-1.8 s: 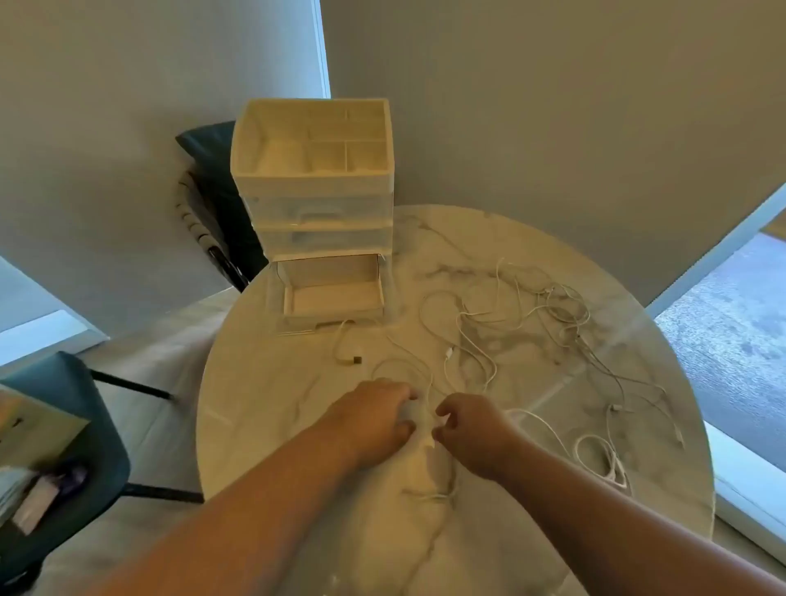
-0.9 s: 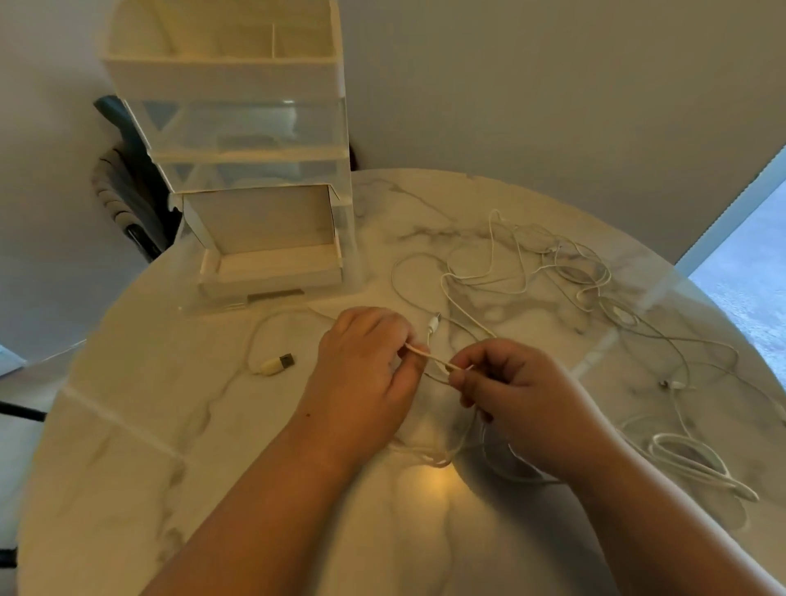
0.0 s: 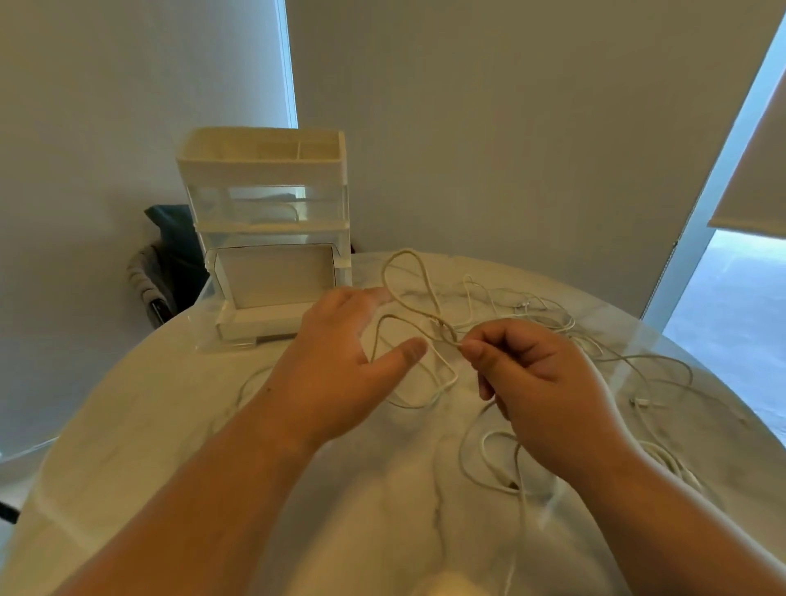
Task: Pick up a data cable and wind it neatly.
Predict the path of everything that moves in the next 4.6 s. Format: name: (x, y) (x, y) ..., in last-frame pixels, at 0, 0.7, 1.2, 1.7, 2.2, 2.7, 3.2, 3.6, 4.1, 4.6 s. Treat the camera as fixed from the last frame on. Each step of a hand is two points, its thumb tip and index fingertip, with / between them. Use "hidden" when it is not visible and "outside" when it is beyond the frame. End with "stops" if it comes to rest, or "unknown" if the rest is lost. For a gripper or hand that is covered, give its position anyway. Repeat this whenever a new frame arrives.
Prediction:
cream USB data cable: (436, 322) (431, 318) (431, 301) (370, 378) (412, 303) (440, 354) (279, 260) (244, 206) (235, 251) (274, 264)
white cable with coiled end: (516, 455) (516, 455) (516, 455) (516, 455) (516, 455) (516, 455) (516, 455) (492, 412) (591, 434) (591, 434)
left hand: (425, 333)/(407, 287) (434, 337)/(447, 338) (389, 304)/(407, 310) (369, 292)/(358, 314) (341, 268)/(338, 335) (450, 376)/(459, 381) (311, 244)/(351, 246) (193, 184)/(230, 191) (270, 225)/(315, 212) (320, 253)/(369, 254)
right hand: (466, 342)/(461, 356) (447, 350)/(444, 336) (485, 324)/(467, 319) (420, 406)/(400, 404) (519, 304)/(512, 352) (481, 350)/(498, 319) (486, 359)/(478, 347) (480, 369)/(464, 356) (382, 417)/(380, 408) (447, 374)/(431, 371)

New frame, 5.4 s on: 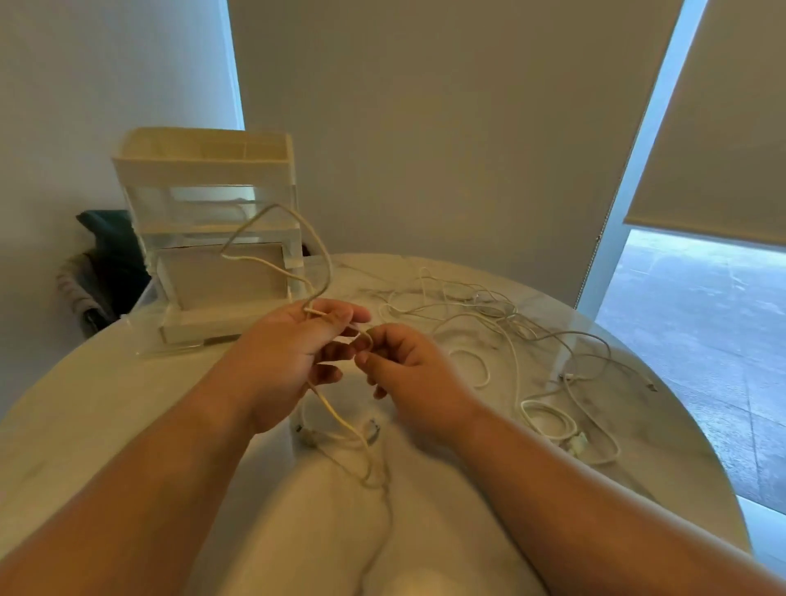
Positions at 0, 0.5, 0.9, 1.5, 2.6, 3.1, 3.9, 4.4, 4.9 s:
cream USB data cable: (322, 313) (317, 323) (328, 327) (379, 242) (340, 313) (424, 322) (406, 313) (407, 338) (399, 333)
white cable with coiled end: (534, 412) (505, 363) (489, 342) (529, 396) stops
left hand: (345, 309)/(369, 319) (348, 314)/(362, 330) (366, 314)/(382, 333) (286, 273)/(291, 282) (335, 292)/(345, 300) (365, 403)/(364, 413) (276, 365)/(282, 382) (467, 474)/(479, 405) (361, 365)/(369, 380)
right hand: (350, 359)/(347, 350) (467, 436)/(497, 412) (421, 405)/(463, 354) (458, 302)/(451, 320) (351, 400)/(344, 396) (406, 321)/(399, 321) (496, 481)/(524, 468) (411, 356)/(387, 353) (414, 333)/(407, 332)

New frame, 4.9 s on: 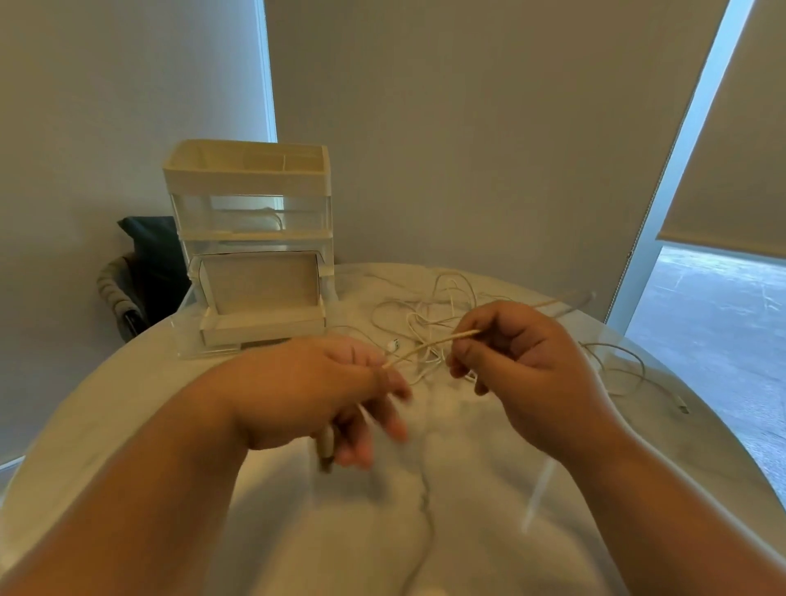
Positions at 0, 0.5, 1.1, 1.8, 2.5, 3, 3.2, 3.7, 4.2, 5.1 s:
cream USB data cable: (442, 342) (399, 321) (434, 339) (438, 350) (366, 365) (356, 356) (355, 362) (438, 363) (437, 372) (415, 355)
left hand: (404, 372)/(410, 388) (393, 370)/(418, 346) (428, 393)/(464, 373) (430, 385)/(471, 391) (326, 254)/(348, 235) (344, 308)/(343, 269) (343, 316)/(344, 280) (441, 364)/(460, 400) (445, 373)/(466, 404) (385, 302)/(384, 325)
right hand: (456, 343)/(452, 342) (440, 374)/(426, 314) (452, 326)/(440, 317) (455, 316)/(446, 314) (418, 376)/(407, 395) (382, 442)/(361, 434) (382, 433)/(369, 434) (452, 345)/(443, 358) (446, 348)/(443, 351) (382, 415)/(441, 423)

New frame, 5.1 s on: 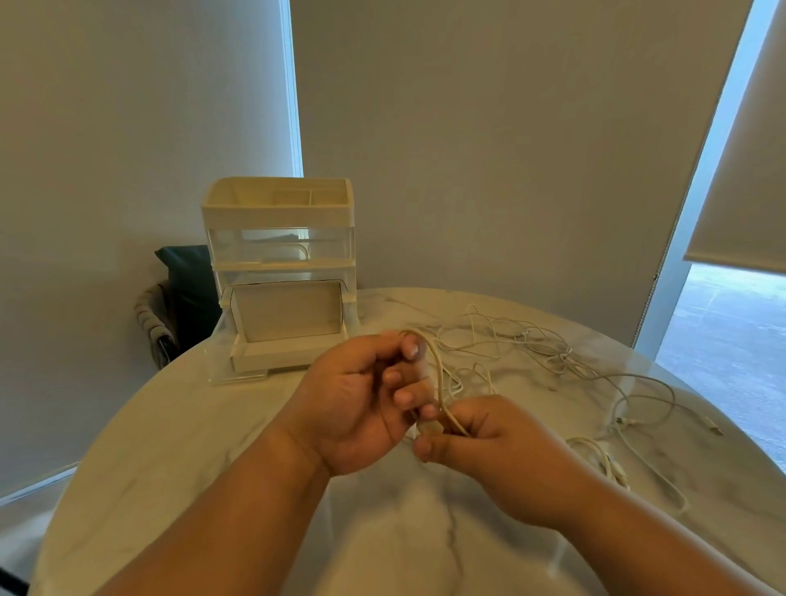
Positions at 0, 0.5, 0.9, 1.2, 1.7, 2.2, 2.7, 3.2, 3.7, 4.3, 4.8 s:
cream USB data cable: (440, 387) (460, 381) (449, 365) (447, 387) (405, 364) (439, 380) (468, 406) (443, 385) (412, 326) (365, 295) (376, 306)
white cable with coiled end: (596, 455) (596, 455) (596, 455) (596, 455) (596, 455) (596, 455) (596, 455) (596, 455) (596, 455) (562, 469) (582, 477)
left hand: (410, 335)/(409, 358) (446, 373)/(445, 417) (430, 353)/(421, 387) (439, 361)/(442, 398) (369, 312)/(379, 319) (445, 392)/(474, 395) (467, 412)/(475, 457) (439, 364)/(398, 391) (378, 328)/(368, 366) (315, 288)/(308, 332) (327, 304)/(331, 344)
right hand: (407, 446)/(467, 455) (505, 338)/(493, 350) (479, 360)/(475, 361) (474, 360)/(459, 372) (430, 423)/(403, 402) (451, 402)/(447, 414) (464, 401)/(481, 397) (478, 354)/(485, 382) (529, 323)/(472, 350) (486, 395)/(488, 408) (540, 338)/(547, 330)

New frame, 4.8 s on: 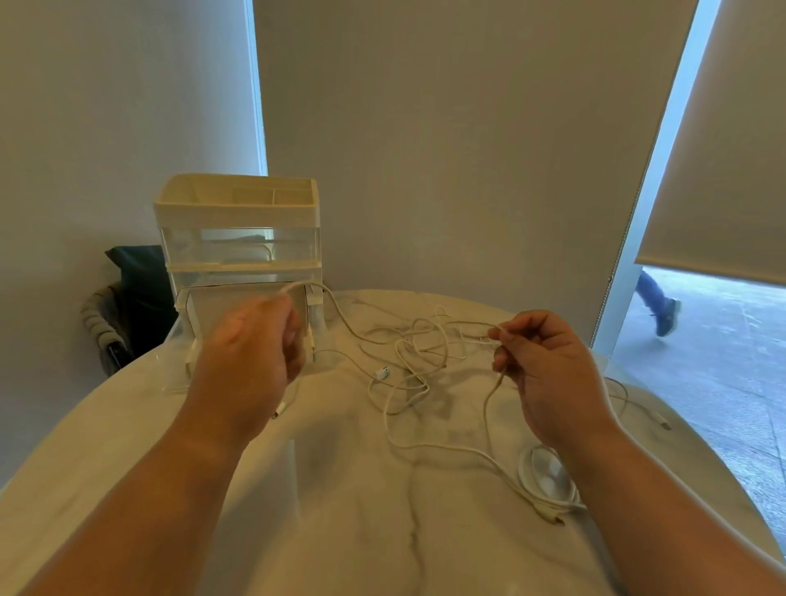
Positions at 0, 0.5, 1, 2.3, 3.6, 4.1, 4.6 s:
cream USB data cable: (338, 307) (339, 318) (371, 372) (401, 387) (327, 343) (222, 325) (429, 398)
white cable with coiled end: (540, 473) (553, 459) (537, 475) (504, 518) (488, 466) (462, 452) (450, 466)
left hand: (286, 305)/(289, 347) (316, 315)/(309, 372) (365, 355)/(339, 406) (383, 365)/(386, 403) (346, 362)/(344, 366) (194, 276)/(188, 306) (435, 395)/(441, 381)
right hand: (502, 338)/(508, 329) (385, 452)/(393, 418) (462, 338)/(451, 339) (473, 350)/(449, 366) (496, 357)/(489, 357) (490, 381)/(489, 370) (478, 415)/(459, 398)

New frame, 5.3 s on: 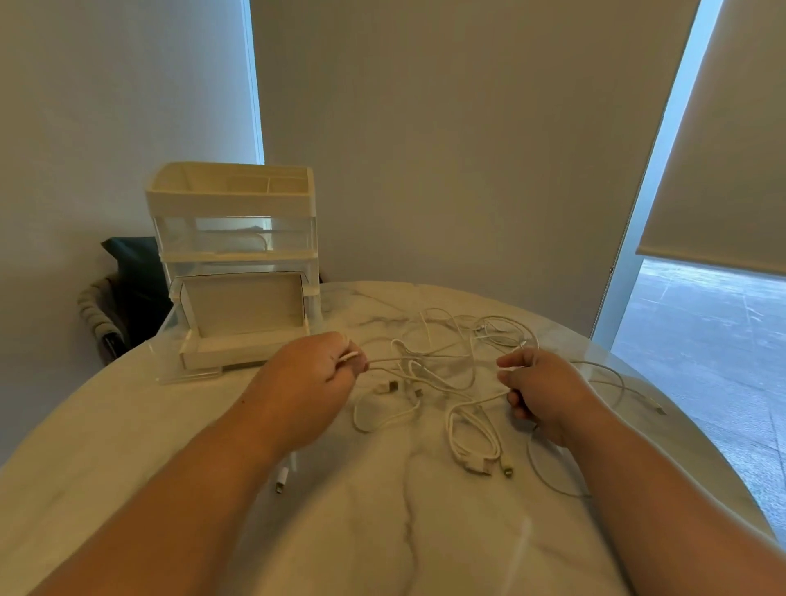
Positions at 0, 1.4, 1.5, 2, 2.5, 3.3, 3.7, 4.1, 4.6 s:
cream USB data cable: (368, 361) (336, 356) (324, 348) (369, 362) (357, 359) (247, 288) (356, 321) (276, 299) (381, 386)
white cable with coiled end: (473, 433) (468, 443) (467, 440) (477, 454) (507, 460) (495, 468) (495, 468) (495, 468) hidden
left hand: (359, 351)/(365, 363) (324, 323)/(326, 352) (302, 306)/(321, 332) (361, 345)/(352, 374) (339, 335)/(341, 344) (147, 227)/(197, 223) (356, 308)/(371, 328) (248, 256)/(238, 311) (373, 329)/(364, 389)
right hand: (503, 378)/(498, 368) (453, 352)/(447, 354) (458, 347)/(455, 349) (440, 338)/(426, 342) (467, 325)/(428, 311) (408, 391)/(408, 412) (492, 295)/(480, 307) (502, 423)/(487, 470) (358, 452)/(368, 379)

